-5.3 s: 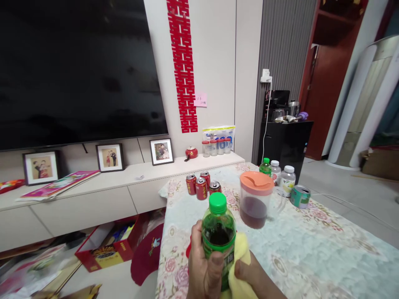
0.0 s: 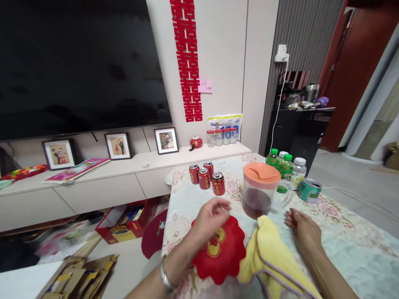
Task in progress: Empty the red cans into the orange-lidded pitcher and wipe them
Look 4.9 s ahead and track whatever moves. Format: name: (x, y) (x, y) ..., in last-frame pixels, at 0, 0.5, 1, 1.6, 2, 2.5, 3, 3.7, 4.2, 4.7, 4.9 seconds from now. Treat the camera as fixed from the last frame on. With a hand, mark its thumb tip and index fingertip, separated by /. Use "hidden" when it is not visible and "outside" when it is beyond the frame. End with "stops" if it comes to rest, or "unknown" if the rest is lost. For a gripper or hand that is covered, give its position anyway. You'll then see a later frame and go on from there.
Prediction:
red can with dark rim: (218, 184) (217, 183) (217, 197) (216, 221) (217, 226) stops
left hand: (228, 214)/(229, 208) (219, 179)/(214, 175) unknown
right hand: (289, 210)/(290, 210) (286, 211)/(285, 210) (284, 208)/(284, 210) (286, 207)/(285, 209) (295, 198)/(299, 206) (216, 209)/(214, 210) (212, 211)/(214, 216) (286, 191)/(289, 195) (290, 182)/(284, 186) (284, 172)/(294, 189) (290, 171)/(303, 187)

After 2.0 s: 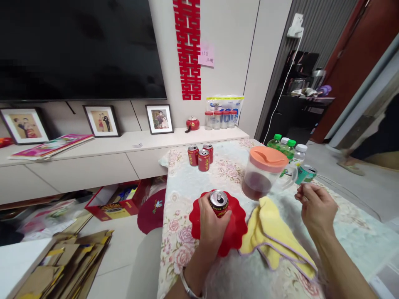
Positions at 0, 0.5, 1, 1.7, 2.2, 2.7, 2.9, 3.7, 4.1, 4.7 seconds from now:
yellow cloth: (274, 235) (274, 235) (274, 235) (274, 235) (274, 235) (274, 235) (274, 235) (274, 235) (274, 235) (266, 232)
clear pitcher with orange lid: (263, 173) (263, 173) (263, 173) (263, 173) (263, 173) (264, 170) (271, 166) (285, 170) (280, 173) (278, 175)
right hand: (299, 181)/(300, 188) (222, 190)/(219, 191) (218, 191)/(219, 196) (295, 174)/(296, 178) (293, 166)/(287, 170) (294, 156)/(300, 173) (305, 154)/(313, 170) (326, 165)/(318, 166) (313, 167)/(307, 168) (274, 232)/(277, 208)

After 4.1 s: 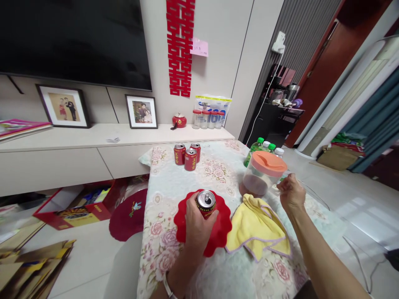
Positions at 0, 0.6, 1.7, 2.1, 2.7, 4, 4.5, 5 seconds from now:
yellow cloth: (257, 226) (249, 229) (229, 277) (229, 277) (227, 278) (286, 243) (281, 252) (281, 252)
right hand: (289, 170)/(284, 170) (257, 229)/(258, 207) (231, 222)/(228, 223) (226, 225)/(222, 216) (245, 297)/(235, 244) (279, 224)/(280, 215) (290, 176)/(284, 183) (283, 169)/(287, 184)

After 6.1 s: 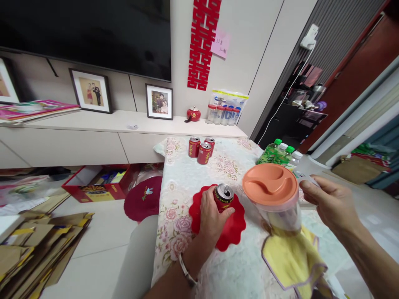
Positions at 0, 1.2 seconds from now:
clear pitcher with orange lid: (275, 199) (267, 198)
right hand: (298, 181)/(305, 193) (280, 180)/(299, 193)

